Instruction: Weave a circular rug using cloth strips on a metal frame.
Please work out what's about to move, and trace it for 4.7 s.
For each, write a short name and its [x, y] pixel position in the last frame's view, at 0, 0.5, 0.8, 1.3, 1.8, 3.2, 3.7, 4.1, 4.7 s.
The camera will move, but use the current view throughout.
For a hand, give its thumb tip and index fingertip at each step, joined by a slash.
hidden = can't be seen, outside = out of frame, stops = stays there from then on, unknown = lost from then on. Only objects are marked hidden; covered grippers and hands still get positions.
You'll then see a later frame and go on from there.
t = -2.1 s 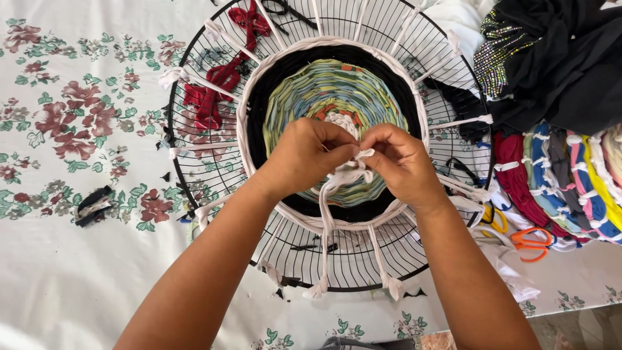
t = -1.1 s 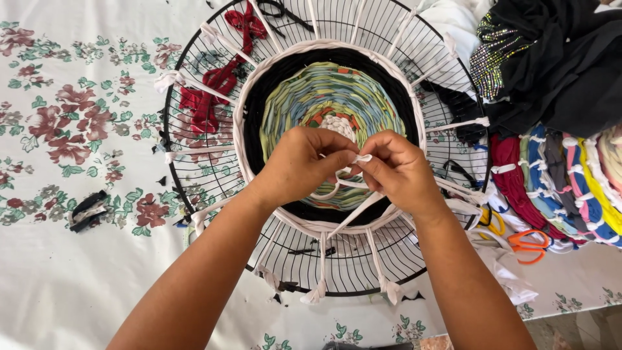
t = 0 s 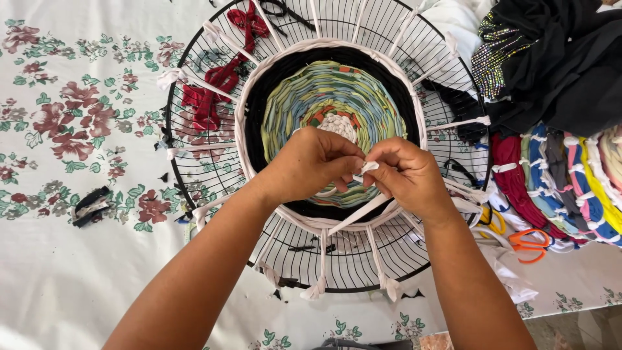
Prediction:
long white cloth strip: [364, 170] [362, 163] [360, 160] [374, 157] [373, 151] [360, 148] [370, 126] [380, 132] [340, 165]
left hand: [358, 164]/[362, 165] [350, 146]/[345, 144] [239, 60]/[258, 59] [285, 76]/[296, 84] [305, 93]/[308, 86] [348, 126]/[346, 122] [349, 146]/[342, 145] [344, 102]/[336, 103] [343, 168]/[337, 164]
right hand: [370, 165]/[371, 161] [371, 166]/[373, 163] [377, 169]/[379, 168] [389, 164]/[390, 162] [383, 156]/[384, 157] [372, 131]/[371, 136] [399, 119]/[394, 123] [402, 124]/[396, 130] [350, 162]/[349, 154]

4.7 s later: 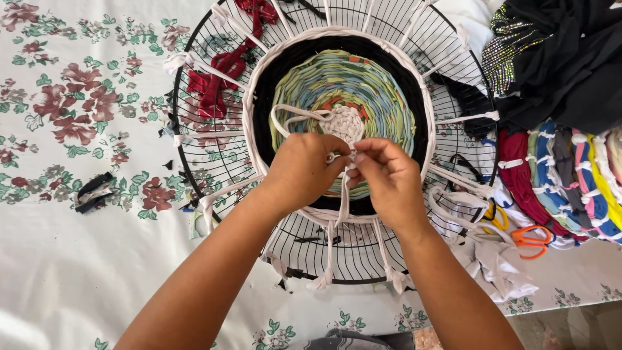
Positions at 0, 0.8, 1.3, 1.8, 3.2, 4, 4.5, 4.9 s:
long white cloth strip: [348, 158] [353, 160] [348, 165] [351, 174] [345, 175] [354, 177] [352, 183] [346, 169]
left hand: [351, 162]/[345, 157] [342, 162]/[343, 166] [350, 173]/[349, 164] [342, 179]/[342, 176] [353, 208]/[363, 192] [358, 191]/[348, 179] [348, 191]/[328, 170] [341, 177]/[340, 170]
right hand: [359, 155]/[357, 147] [371, 162]/[374, 141] [360, 182]/[383, 151] [361, 187]/[379, 160] [370, 190]/[366, 196] [369, 195]/[364, 187] [373, 189]/[373, 184] [356, 175]/[358, 164]

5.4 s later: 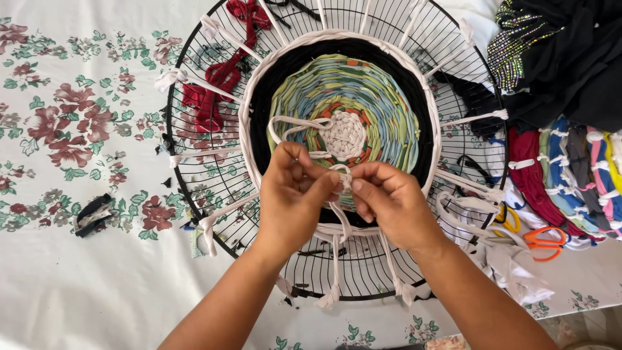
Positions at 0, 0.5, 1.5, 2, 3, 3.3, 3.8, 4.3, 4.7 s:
round wire frame with woven rug: [340, 131] [340, 131] [340, 131] [340, 131] [340, 131] [336, 134] [332, 132] [329, 124] [333, 127]
long white cloth strip: [343, 178] [344, 165] [338, 143] [362, 140] [409, 135] [405, 153] [341, 191] [317, 174] [316, 194]
left hand: [334, 173]/[311, 164] [329, 155]/[310, 141] [318, 116]/[306, 98] [375, 81]/[372, 67] [399, 104]/[370, 68] [361, 228]/[356, 217] [289, 215]/[291, 215] [289, 221]/[292, 219] [272, 230]/[289, 218]
right hand: [358, 182]/[351, 179] [361, 168]/[349, 169] [355, 153]/[338, 137] [313, 166]/[300, 146] [418, 99]/[407, 91] [405, 134]/[403, 125] [360, 220]/[357, 178] [336, 154]/[324, 122] [340, 210]/[324, 192]

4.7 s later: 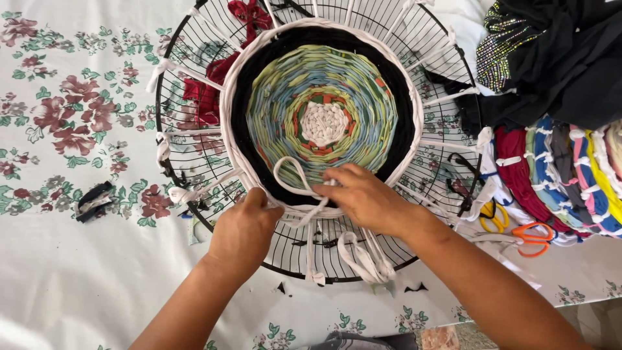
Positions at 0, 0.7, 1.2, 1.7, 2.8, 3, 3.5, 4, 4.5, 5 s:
long white cloth strip: [307, 188] [281, 191] [288, 196] [420, 137] [410, 133] [408, 132] [389, 130] [401, 131] [397, 136] [379, 166]
left hand: [263, 223]/[280, 211] [261, 218]/[268, 213] [264, 216]/[274, 211] [268, 218]/[278, 213] [276, 223]/[282, 219] [273, 222]/[282, 218] [262, 209]/[280, 192] [311, 214]/[313, 209] [327, 229]/[331, 226] [315, 230]/[326, 226]
right hand: [331, 204]/[315, 185] [308, 233]/[288, 218] [314, 232]/[281, 230] [432, 138]/[438, 132] [344, 237]/[333, 217] [363, 204]/[361, 197] [389, 179]/[390, 173] [397, 148]/[409, 135] [408, 127]/[409, 123] [373, 185]/[367, 177]

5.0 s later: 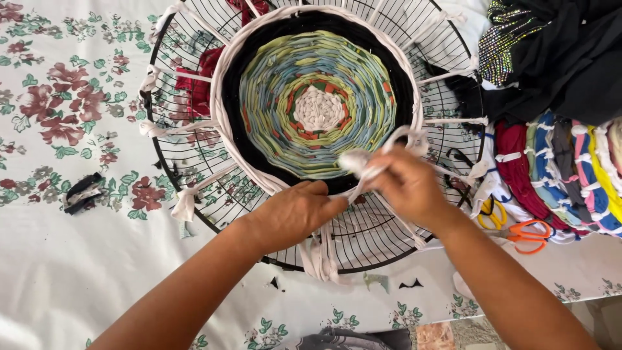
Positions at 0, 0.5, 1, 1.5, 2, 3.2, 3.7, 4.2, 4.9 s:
round wire frame with woven rug: [317, 107] [319, 110] [316, 108] [315, 107] [317, 106] [315, 105] [318, 104] [314, 96] [308, 91]
long white cloth strip: [381, 157] [363, 173] [368, 176] [384, 171] [418, 153] [421, 147] [405, 139] [381, 150] [369, 152]
left hand: [315, 221]/[326, 217] [303, 220]/[348, 192] [310, 214]/[322, 212] [308, 215]/[321, 212] [316, 201]/[346, 168] [327, 209]/[327, 179] [331, 201]/[334, 191] [320, 201]/[330, 168] [274, 171]/[267, 194]
right hand: [375, 177]/[369, 169] [370, 204]/[358, 193] [388, 209]/[391, 210] [420, 164]/[406, 157] [456, 89]/[450, 77] [457, 109]/[462, 106] [403, 198]/[389, 184] [342, 189]/[346, 176] [353, 204]/[345, 190]

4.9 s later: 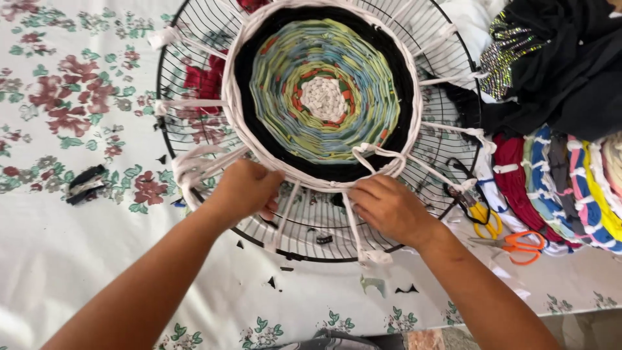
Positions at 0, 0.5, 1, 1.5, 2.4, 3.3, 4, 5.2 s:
round wire frame with woven rug: [323, 97] [330, 98] [325, 99] [325, 97] [332, 98] [331, 98] [332, 97] [343, 94]
long white cloth strip: [379, 160] [375, 160] [382, 174] [356, 196] [353, 143] [431, 144] [381, 169] [349, 146]
left hand: [284, 173]/[276, 196] [298, 179]/[296, 188] [302, 185]/[299, 179] [278, 156]/[276, 150] [296, 188]/[299, 190] [297, 181]/[322, 160] [285, 171]/[317, 152] [296, 203]/[295, 200]
right hand: [360, 210]/[353, 196] [354, 205]/[358, 191] [380, 191]/[380, 179] [359, 194]/[346, 167] [376, 147]/[368, 126] [440, 138]/[426, 134] [382, 175]/[384, 167] [366, 148]/[353, 128]

